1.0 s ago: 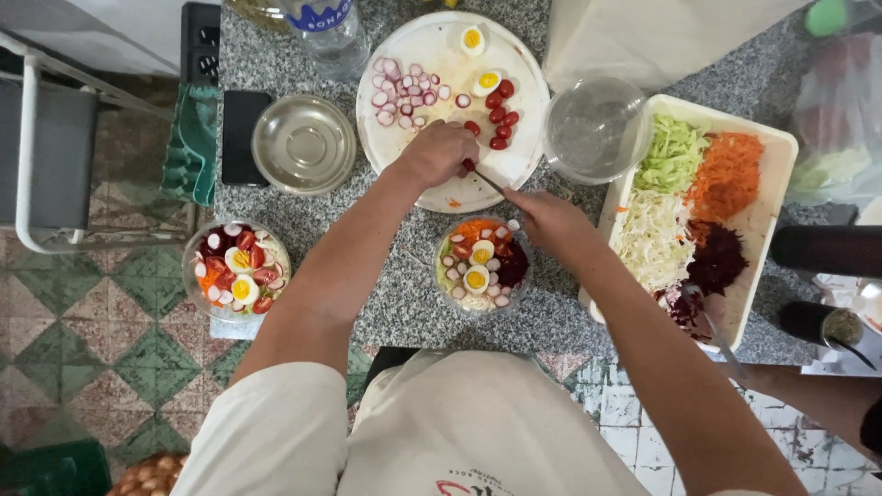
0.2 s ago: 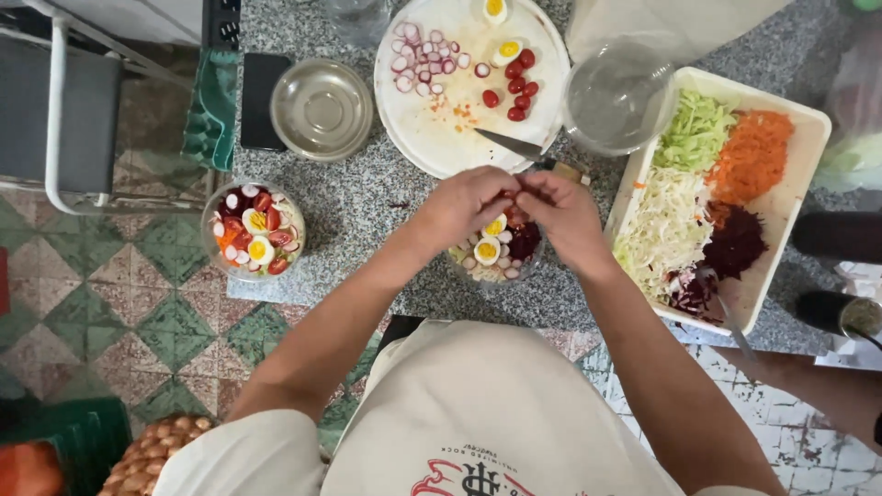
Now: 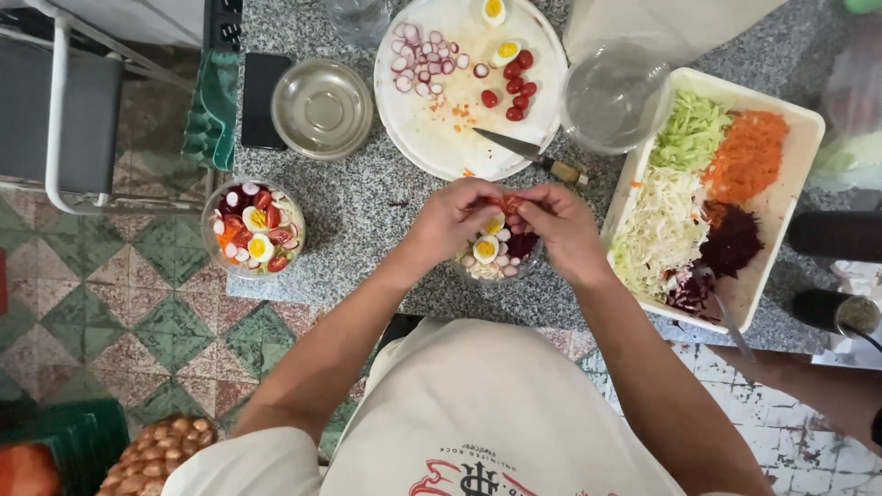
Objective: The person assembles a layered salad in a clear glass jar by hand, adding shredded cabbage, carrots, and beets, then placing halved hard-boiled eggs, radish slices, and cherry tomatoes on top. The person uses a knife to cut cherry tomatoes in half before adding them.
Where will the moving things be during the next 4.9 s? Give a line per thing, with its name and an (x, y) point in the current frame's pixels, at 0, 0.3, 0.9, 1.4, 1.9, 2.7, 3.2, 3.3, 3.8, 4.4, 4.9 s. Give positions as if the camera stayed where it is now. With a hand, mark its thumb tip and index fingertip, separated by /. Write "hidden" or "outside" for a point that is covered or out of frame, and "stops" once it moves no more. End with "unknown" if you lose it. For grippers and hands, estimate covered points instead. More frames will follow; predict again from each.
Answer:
kitchen knife with wooden handle: (531, 152) (531, 152) (531, 152) (531, 152) (526, 155) (505, 117) (498, 116) (502, 122) (539, 152) (550, 158) (550, 158)
red cherry tomato: (507, 204) (502, 262) (491, 268) stops
red cherry tomato: (489, 98) (489, 98) (489, 98) (489, 98) (489, 101) (488, 105) (489, 108) (489, 106) (496, 114) (530, 214) (510, 241)
left hand: (502, 212)/(506, 197) (472, 248)/(476, 241) (476, 264)/(476, 252) (441, 194)/(448, 186) (488, 110)/(495, 106) (482, 112)/(500, 109) (481, 115)/(492, 109) (481, 116)/(495, 108) (499, 126)/(509, 116) (487, 222)/(492, 205) (479, 255)/(474, 241)
right hand: (520, 206)/(519, 198) (501, 262)/(499, 250) (500, 267)/(498, 261) (571, 190)/(567, 163) (551, 184)/(547, 157) (519, 145)/(508, 111) (514, 144)/(497, 111) (523, 159)/(504, 123) (540, 181)/(542, 146) (536, 216)/(533, 204) (514, 243)/(511, 229)

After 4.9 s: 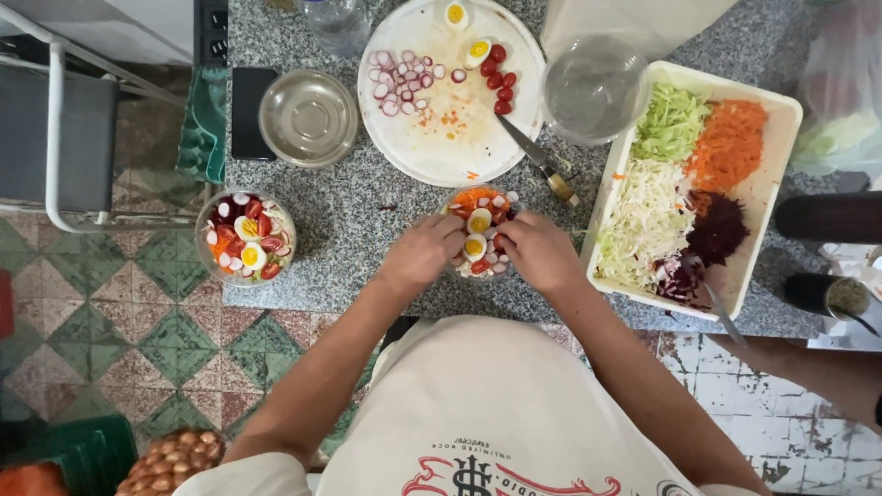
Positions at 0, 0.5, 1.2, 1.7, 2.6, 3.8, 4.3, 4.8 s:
left hand: (469, 254)/(463, 241) (463, 233)/(466, 221) (435, 232)/(444, 224) (425, 231)/(433, 223) (469, 260)/(467, 252) (460, 231)/(462, 207) (482, 227)/(497, 204) (781, 311)/(792, 287)
right hand: (501, 240)/(498, 228) (536, 239)/(535, 223) (531, 253)/(531, 228) (520, 217)/(517, 207) (533, 228)/(530, 224) (553, 268)/(555, 250) (638, 277)/(647, 251) (731, 313)/(764, 273)

